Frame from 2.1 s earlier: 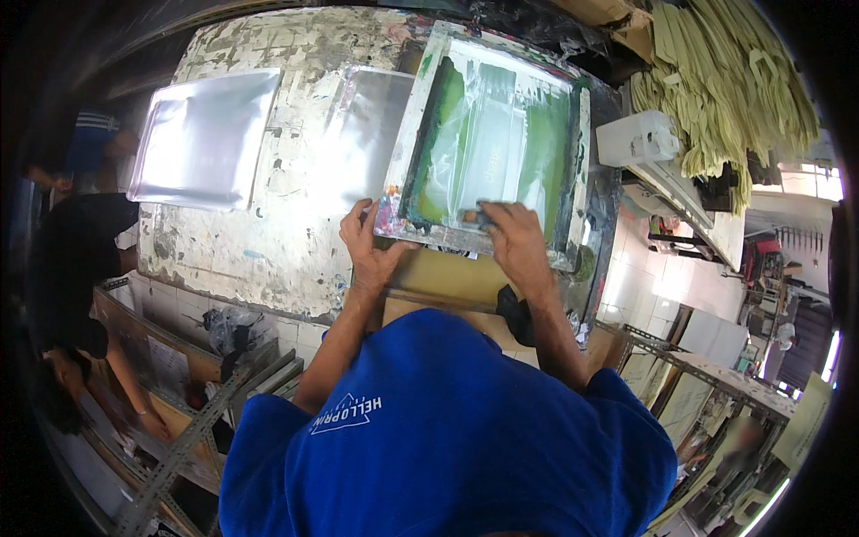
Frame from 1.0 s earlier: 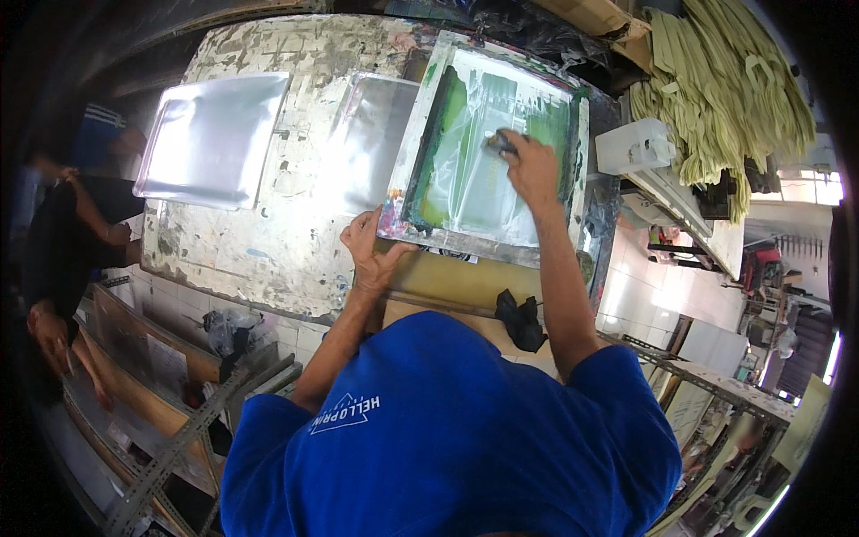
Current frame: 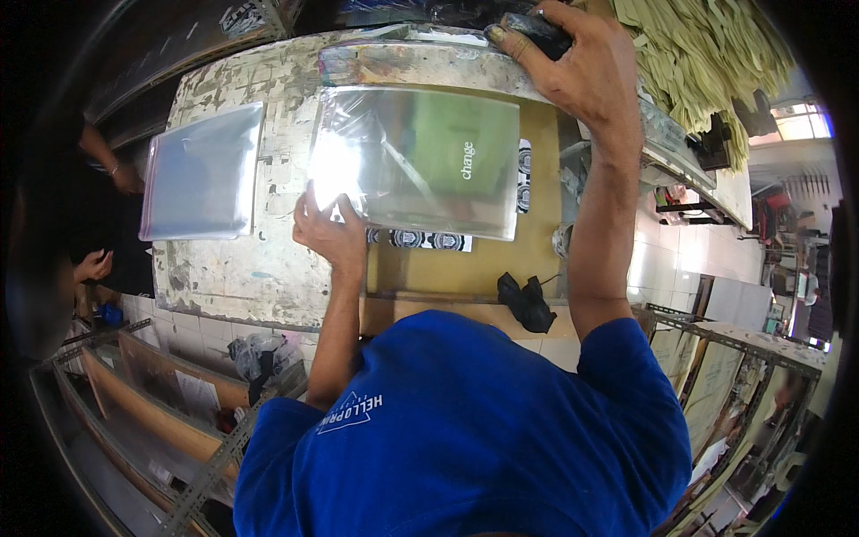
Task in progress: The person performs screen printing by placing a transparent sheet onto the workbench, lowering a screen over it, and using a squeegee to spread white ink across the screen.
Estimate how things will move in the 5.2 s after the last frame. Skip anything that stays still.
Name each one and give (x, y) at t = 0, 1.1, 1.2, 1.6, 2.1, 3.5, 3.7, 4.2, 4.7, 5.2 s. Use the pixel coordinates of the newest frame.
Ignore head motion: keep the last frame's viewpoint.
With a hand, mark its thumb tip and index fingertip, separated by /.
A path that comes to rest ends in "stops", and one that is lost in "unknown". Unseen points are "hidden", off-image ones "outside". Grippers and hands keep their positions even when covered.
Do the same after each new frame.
screen printing frame: (490, 56) (490, 106) (481, 121) (474, 143) (472, 139) (487, 50) (486, 46) (486, 46) (489, 55) (483, 75)
small dark squeegee: (530, 30) (519, 104) (496, 144) (470, 201) (478, 114) (542, 21) (546, 21) (544, 19) (544, 28) (542, 48)
transparent plastic sheet: (416, 161) (250, 199) (242, 202) (242, 202) (242, 202) hidden hidden hidden hidden hidden
transparent plastic sheet: hidden (413, 192) (413, 192) (413, 192) (413, 192) (413, 192) (413, 160) (395, 154) (281, 185) (256, 200)
left hand: (342, 198)/(337, 196) (265, 189)/(244, 176) (363, 203)/(323, 162) (407, 246)/(372, 210) (408, 247)/(372, 216) (336, 214)/(321, 208) (343, 211)/(334, 205) (292, 168)/(287, 164) (200, 241)/(199, 240) (189, 221)/(169, 232)
right hand: (512, 42)/(537, 27) (496, 113)/(519, 86) (488, 149)/(503, 129) (469, 206)/(469, 175) (484, 125)/(481, 92) (512, 25)/(541, 12) (510, 25)/(537, 11) (512, 22)/(541, 13) (513, 27)/(543, 21) (504, 50)/(535, 36)

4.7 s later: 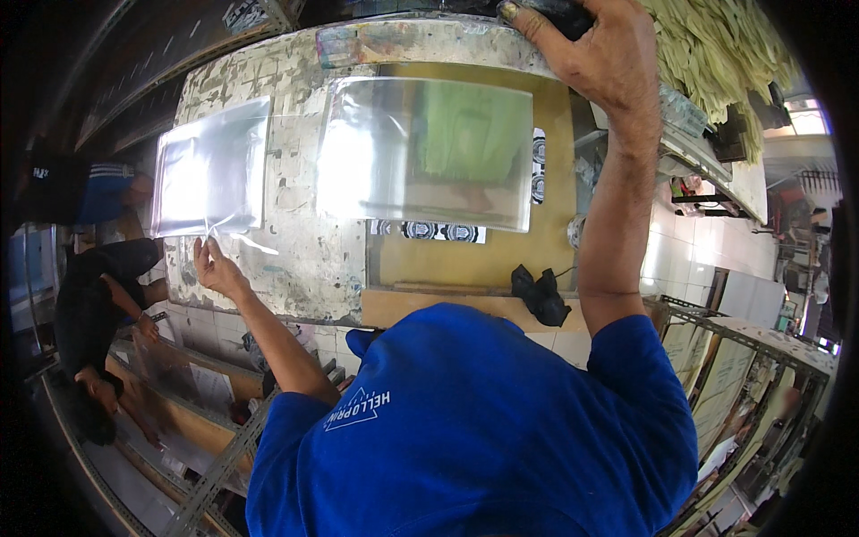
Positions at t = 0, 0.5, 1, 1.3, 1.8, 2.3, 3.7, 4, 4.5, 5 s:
screen printing frame: (494, 43) (489, 64) (481, 124) (484, 132) (481, 131) (478, 125) (500, 54) (500, 56) (490, 58) (484, 100)
small dark squeegee: (550, 13) (550, 35) (495, 171) (478, 194) (489, 96) (490, 174) (552, 23) (550, 24) (545, 28) (523, 124)
transparent plastic sheet: (289, 181) (264, 197) (236, 223) (236, 223) (236, 223) (236, 223) hidden hidden hidden hidden
transparent plastic sheet: (427, 152) (427, 152) (427, 152) (427, 152) (427, 152) (427, 152) (429, 155) (399, 154) (284, 174) (266, 207)
left hand: (210, 239)/(209, 239) (198, 221)/(178, 232) (416, 226)/(379, 183) (421, 236)/(381, 208) (420, 238)/(381, 210) (414, 232)/(373, 202) (346, 171)/(341, 168) (287, 173)/(285, 171) (210, 238)/(213, 242) (360, 189)/(309, 142)
right hand: (518, 13)/(549, 7) (510, 37)/(541, 22) (500, 176)/(498, 150) (483, 212)/(472, 167) (493, 109)/(489, 74) (492, 187)/(491, 166) (515, 33)/(552, 16) (514, 33)/(548, 19) (511, 37)/(544, 22) (504, 135)/(527, 109)

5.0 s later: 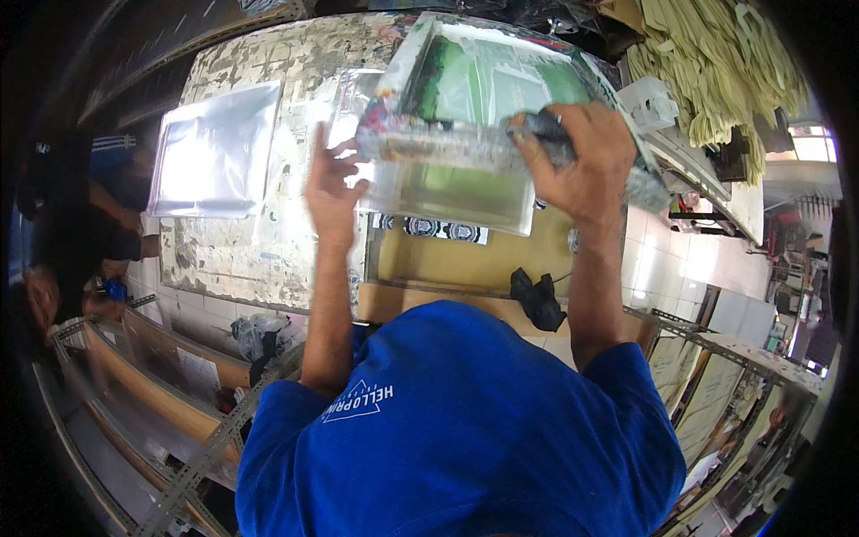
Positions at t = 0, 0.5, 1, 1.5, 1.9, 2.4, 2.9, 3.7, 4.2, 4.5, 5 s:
screen printing frame: (503, 101) (492, 132) (490, 132) (491, 129) (509, 95) (524, 48) (524, 45) (515, 57) (497, 98) (491, 126) (489, 132)
small dark squeegee: (540, 128) (485, 194) (498, 107) (495, 149) (545, 114) (577, 30) (576, 25) (574, 34) (549, 114) (504, 169) (486, 157)
transparent plastic sheet: (432, 185) (432, 185) (432, 185) (432, 185) (432, 185) (435, 150) (432, 145) (268, 185) (269, 206) stops
left hand: (367, 180)/(319, 128) (418, 233)/(384, 199) (423, 237)/(384, 205) (422, 234)/(384, 201) (386, 166)/(349, 133) (357, 197)/(350, 195) (322, 148)/(319, 142) (192, 233)/(188, 235) (364, 159)/(325, 121) (419, 221)/(385, 184) (423, 236)/(384, 206)
right hand: (519, 137)/(545, 113) (487, 204)/(484, 168) (502, 116)/(502, 84) (502, 162)/(498, 143) (519, 124)/(551, 99) (542, 30)/(574, 19) (539, 26)/(573, 17) (539, 28)/(569, 19) (520, 121)/(549, 96) (504, 173)/(509, 146) (489, 174)/(487, 132)

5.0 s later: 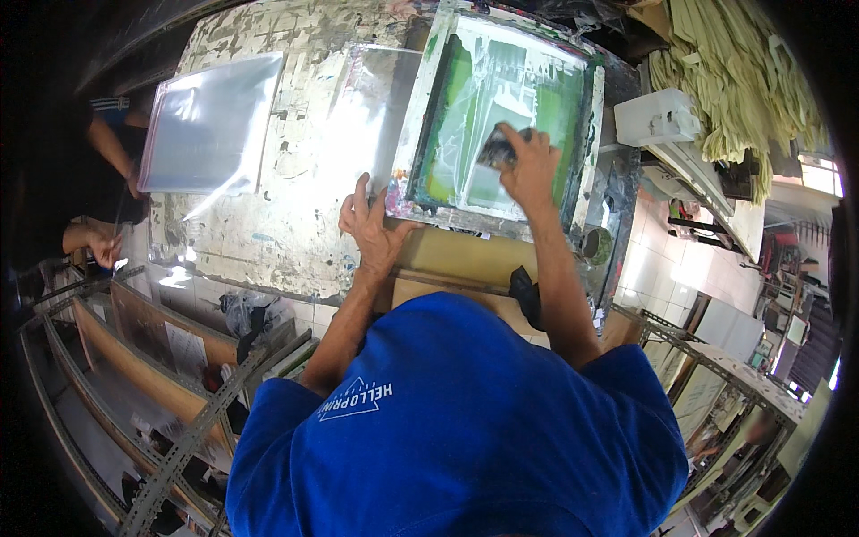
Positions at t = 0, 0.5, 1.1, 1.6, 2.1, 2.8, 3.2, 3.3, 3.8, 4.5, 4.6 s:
screen printing frame: (503, 124) (503, 121) (529, 104) (564, 53) (570, 52) (557, 57) (548, 72) (541, 82) (508, 123) stops
small dark squeegee: (498, 149) (518, 93) (559, 139) (619, 41) (630, 41) (625, 45) (617, 60) (606, 78) (505, 173) (520, 88) (523, 85)
transparent plastic sheet: (373, 117) (373, 117) (373, 117) (442, 137) (452, 139) (279, 154) (265, 178) stops
left hand: (425, 225)/(386, 190) (424, 223)/(389, 185) (407, 164)/(366, 119) (357, 179)/(345, 173) (347, 129)/(344, 123) (195, 194)/(194, 196) (185, 185)/(167, 196) (228, 157)/(203, 153) (426, 219)/(388, 174) (427, 223)/(390, 186) (427, 223)/(390, 186)
right hand: (499, 166)/(502, 123) (524, 99)/(524, 79) (535, 146)/(569, 127) (584, 39)/(614, 24) (600, 34)/(627, 27) (591, 35)/(620, 31) (582, 58)/(616, 46) (568, 78)/(602, 58) (506, 177)/(507, 149) (524, 98)/(523, 68) (524, 96)/(524, 67)

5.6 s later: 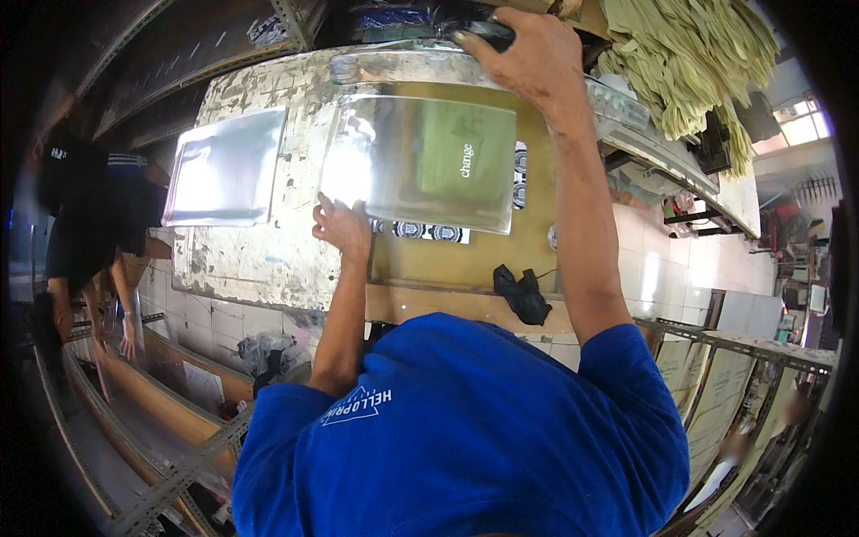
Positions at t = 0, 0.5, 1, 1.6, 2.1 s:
screen printing frame: (483, 67) (495, 53) (489, 40) (479, 58) (472, 108)
small dark squeegee: (483, 32) (472, 13) (497, 11) (493, 28) (488, 98)
transparent plastic sheet: (419, 162) (425, 164) (387, 155) (288, 180) (277, 195)
left hand: (357, 197)/(338, 195) (354, 188)/(350, 187) (290, 165)/(288, 162) (202, 231)/(199, 234) (358, 170)/(323, 133)
right hand: (472, 43)/(500, 27) (461, 17)/(490, 11) (472, 7)/outside (470, 28)/(497, 18) (465, 103)/(487, 81)

